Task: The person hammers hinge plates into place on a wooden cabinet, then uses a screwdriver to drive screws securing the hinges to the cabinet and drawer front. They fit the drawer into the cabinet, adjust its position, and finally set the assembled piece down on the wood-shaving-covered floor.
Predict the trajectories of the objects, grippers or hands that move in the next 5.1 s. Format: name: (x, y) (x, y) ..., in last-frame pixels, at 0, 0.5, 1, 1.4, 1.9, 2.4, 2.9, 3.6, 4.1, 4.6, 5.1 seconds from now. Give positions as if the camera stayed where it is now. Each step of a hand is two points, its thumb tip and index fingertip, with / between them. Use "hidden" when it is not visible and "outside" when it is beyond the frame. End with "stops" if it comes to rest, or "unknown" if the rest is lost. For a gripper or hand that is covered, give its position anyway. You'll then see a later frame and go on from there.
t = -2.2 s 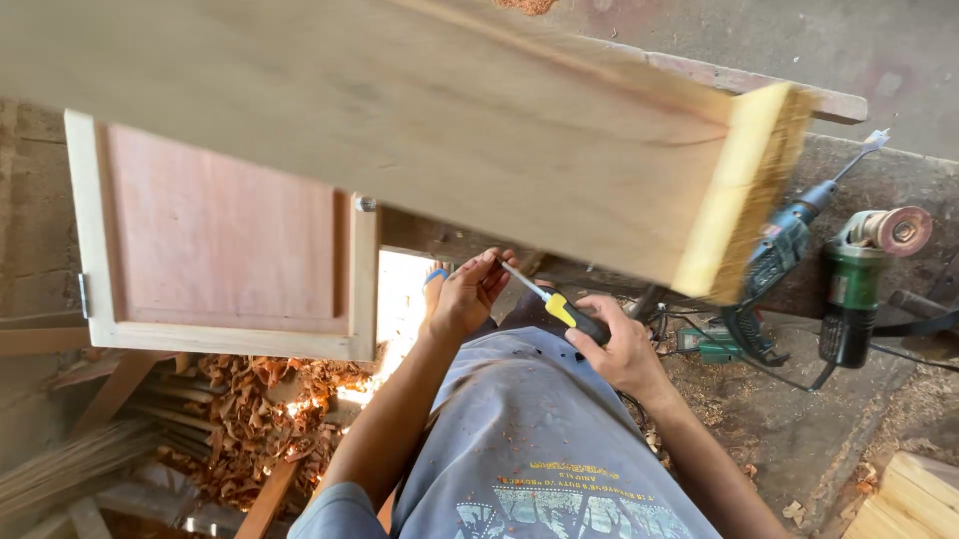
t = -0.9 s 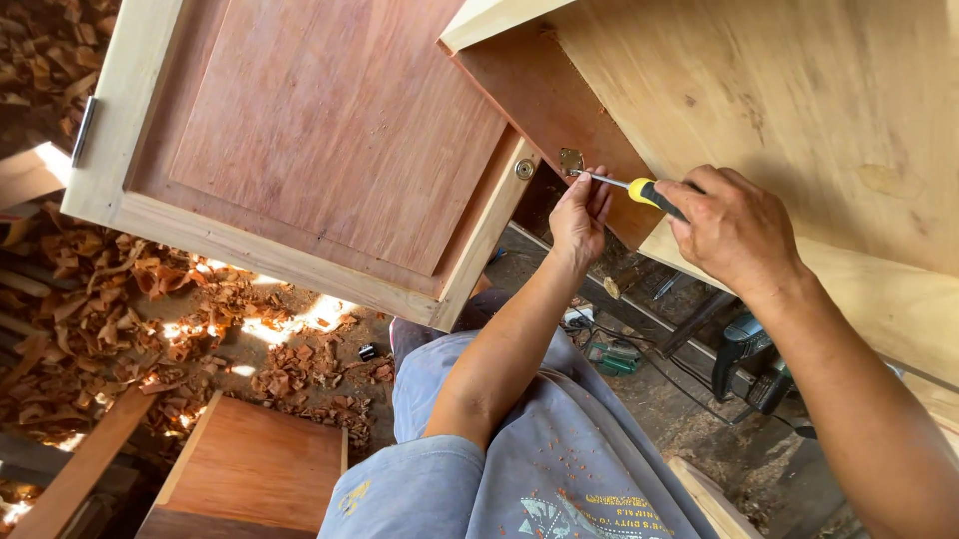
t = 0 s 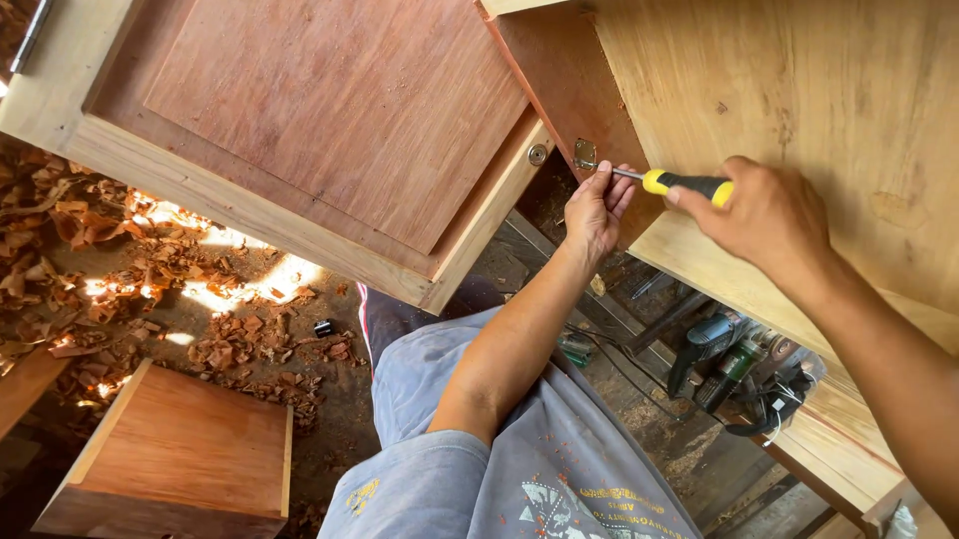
right hand: (675, 200)/(723, 195) (689, 212)/(705, 178) (693, 205)/(729, 194) (681, 214)/(704, 177) (687, 192)/(712, 187) (679, 221)/(704, 186) (685, 209)/(727, 212) (687, 207)/(725, 200) (684, 213)/(695, 176) (690, 192)/(702, 202) (679, 208)/(717, 187)

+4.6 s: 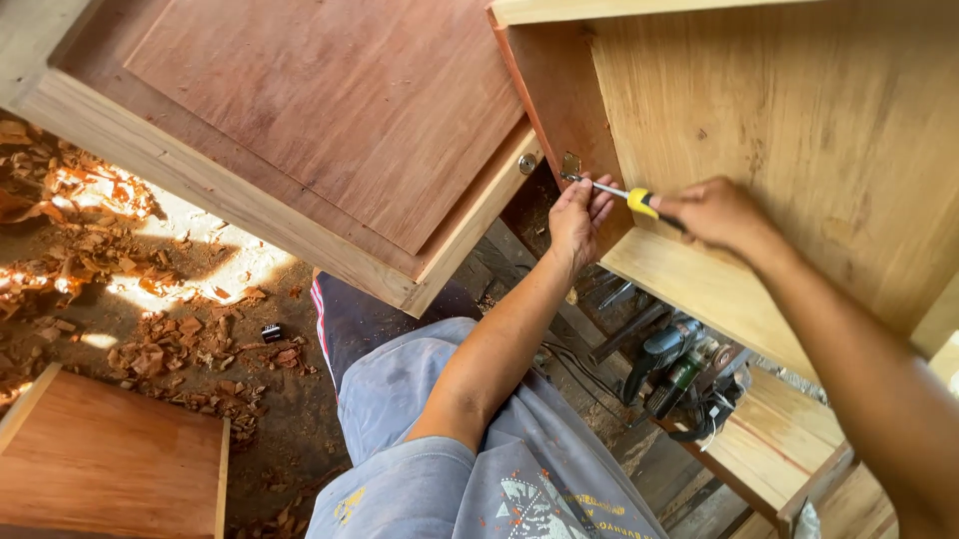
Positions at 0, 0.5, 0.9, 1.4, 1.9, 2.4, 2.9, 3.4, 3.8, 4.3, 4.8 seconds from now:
yellow and black screwdriver: (640, 201) (636, 202) (641, 203) (631, 207) (636, 202) (635, 202) (634, 196) (636, 191) (644, 190) (648, 192) (644, 179)
left hand: (584, 185)/(592, 177) (584, 185)/(588, 178) (587, 186)/(589, 178) (583, 183)/(588, 179) (587, 183)/(589, 177) (584, 182)/(588, 177) (585, 181)/(587, 172) (552, 197)/(542, 186) (550, 173)/(548, 160) (542, 173)/(541, 159) (543, 172)/(540, 161)
right hand: (656, 205)/(665, 216) (647, 220)/(680, 203) (646, 224)/(683, 192) (652, 231)/(659, 201) (648, 226)/(664, 211) (648, 221)/(664, 209) (647, 224)/(660, 200) (659, 218)/(663, 183) (666, 219)/(668, 187) (662, 223)/(671, 198) (669, 209)/(662, 172)

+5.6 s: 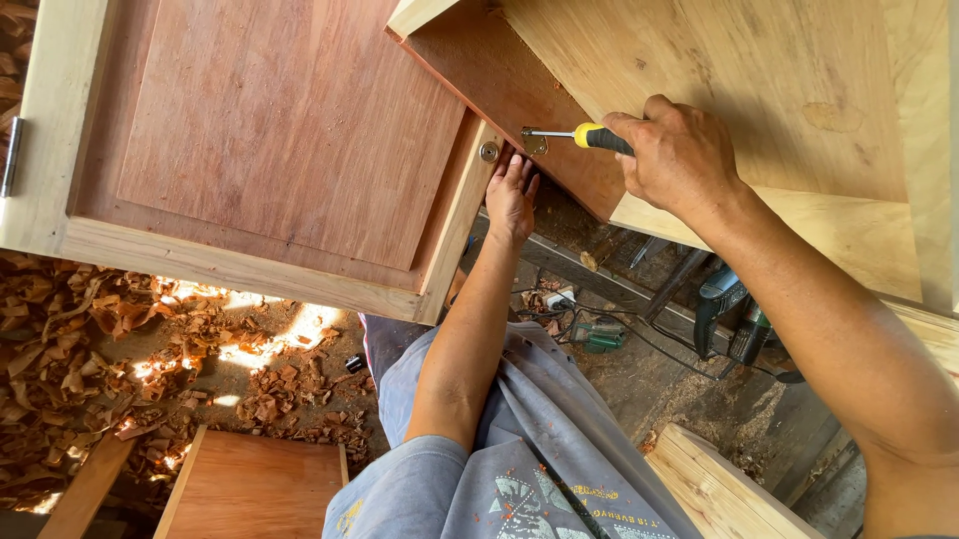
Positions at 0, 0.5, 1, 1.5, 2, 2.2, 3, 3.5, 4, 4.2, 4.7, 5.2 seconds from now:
yellow and black screwdriver: (587, 135) (591, 142) (582, 129) (630, 231) (689, 319) (701, 288) (693, 254) stops
wooden drawer with reddish front: (697, 105) (697, 105) (697, 105) (697, 105) (697, 105) (697, 105) (693, 54) outside (431, 13) (420, 22) (478, 69) (505, 107)
left hand: (514, 157)/(514, 146) (515, 159)/(514, 146) (522, 175)/(518, 153) (548, 200)/(556, 151) (589, 242)/(599, 185) (574, 227)/(587, 181) outside outside (191, 32)/(167, 45) (190, 53)/(185, 61) (471, 209)/(476, 162) (487, 214)/(481, 192)
right hand: (626, 160)/(608, 118) (632, 166)/(619, 139) (628, 140)/(614, 125) (646, 263)/(659, 243) (674, 335)/(673, 335) (683, 297)/(687, 295) (675, 220)/(702, 207) (773, 69)/(781, 64) (607, 8)/outside (594, 15)/(607, 2) (615, 91)/(646, 45) (516, 208)/(528, 165)

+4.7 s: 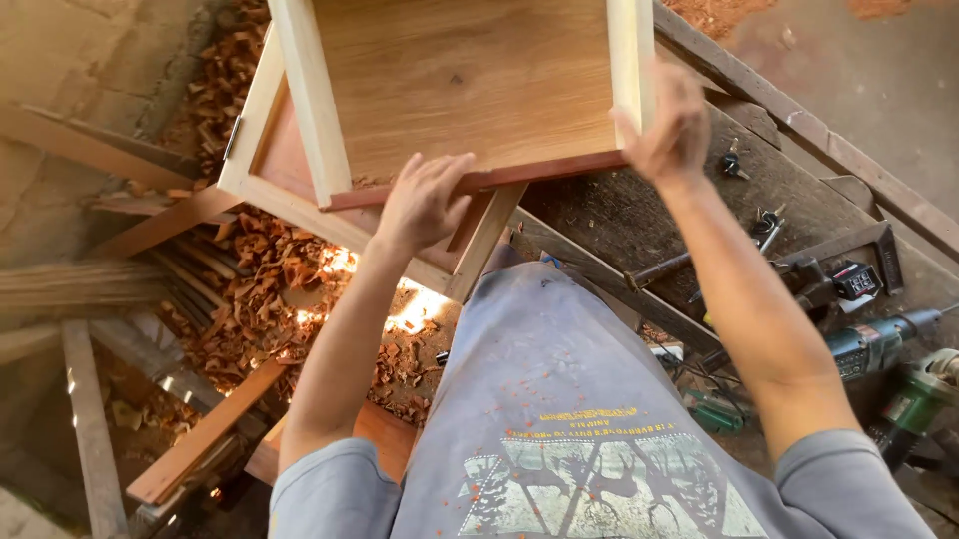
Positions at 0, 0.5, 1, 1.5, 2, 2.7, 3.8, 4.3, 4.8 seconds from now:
wooden drawer with reddish front: (468, 82) (480, 106) (474, 102) (473, 100) (472, 100) (448, 73) (450, 61) stops
black-headed key set: hidden (767, 275) (767, 275) (767, 275) (767, 275) (767, 275) (774, 273) (646, 319) (530, 296)
left hand: (462, 191)/(467, 154) (479, 198)/(473, 180) (478, 195)/(469, 178) (474, 202)/(465, 176) (468, 195)/(470, 170) (480, 188)/(473, 180) (522, 250)/(522, 240) (619, 318)/(627, 309) (518, 296)/(530, 289)
right hand: (621, 107)/(647, 64) (506, 198)/(523, 164) (496, 196)/(524, 168) (497, 195)/(524, 170) (509, 190)/(521, 161) (501, 193)/(522, 165) (764, 278)/(777, 276) (658, 327)/(659, 316) (536, 303)/(530, 290)

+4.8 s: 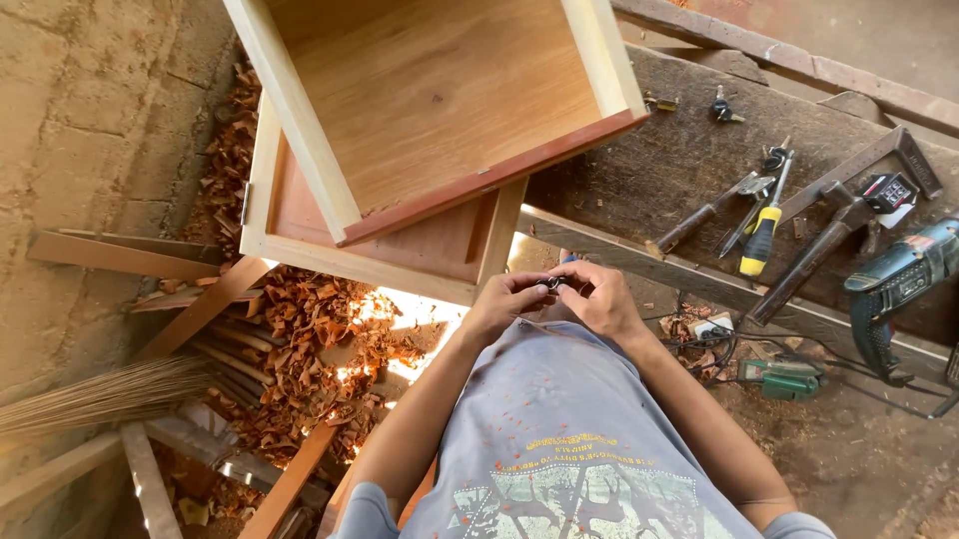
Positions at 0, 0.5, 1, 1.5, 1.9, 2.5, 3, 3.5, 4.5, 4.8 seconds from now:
wooden drawer with reddish front: (427, 90) (427, 90) (413, 72) (417, 69) (416, 71) (416, 68) (417, 70) (417, 66) (411, 58) (407, 68)
black-headed key set: (554, 283) (486, 285) (504, 247) (510, 230) (508, 217) (503, 216) (501, 205) (497, 213) (497, 213) (492, 206)
left hand: (543, 287)/(553, 279) (477, 289)/(477, 286) (501, 161)/(479, 169) (466, 200)/(477, 164) (467, 198)/(478, 171) (467, 202)/(476, 175) stops
right hand: (562, 288)/(552, 276) (483, 290)/(484, 281) (494, 250)/(497, 249) (501, 227)/(510, 227) (499, 211)/(507, 214) (492, 209)/(502, 214) (488, 199)/(501, 202) (502, 195)/(505, 215) (503, 191)/(486, 197) (489, 204)/(498, 207)

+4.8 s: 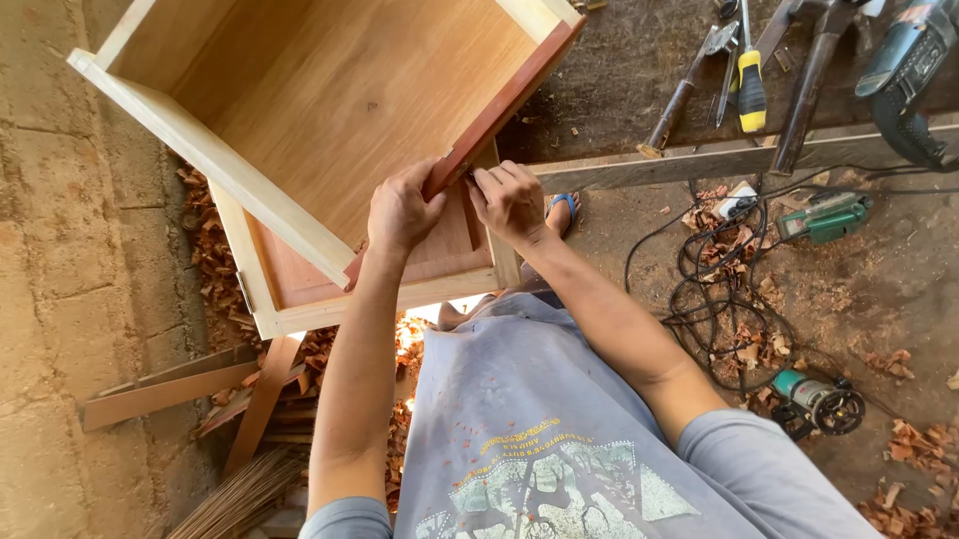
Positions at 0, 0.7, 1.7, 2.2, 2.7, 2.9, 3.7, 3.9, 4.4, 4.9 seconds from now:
wooden drawer with reddish front: (330, 90) (328, 56) (333, 69) (330, 86) (331, 91) (331, 93) (321, 53) (331, 26) (335, 23) (335, 45)
black-headed key set: (474, 183) (486, 219) stops
black-headed key set: outside outside (537, 141) (489, 186) (480, 180) (480, 200) (621, 71) (606, 33) stops
black-headed key set: outside outside outside outside outside outside outside outside (723, 5) outside
right hand: (470, 180)/(480, 179) (556, 121)/(562, 135) (533, 143)/(537, 143) (475, 184)/(487, 182) (465, 180)/(478, 173) (469, 175)/(475, 187) (613, 67)/(619, 66) (658, 18)/(649, 20) (718, 22)/(731, 5) (796, 14)/(810, 6)

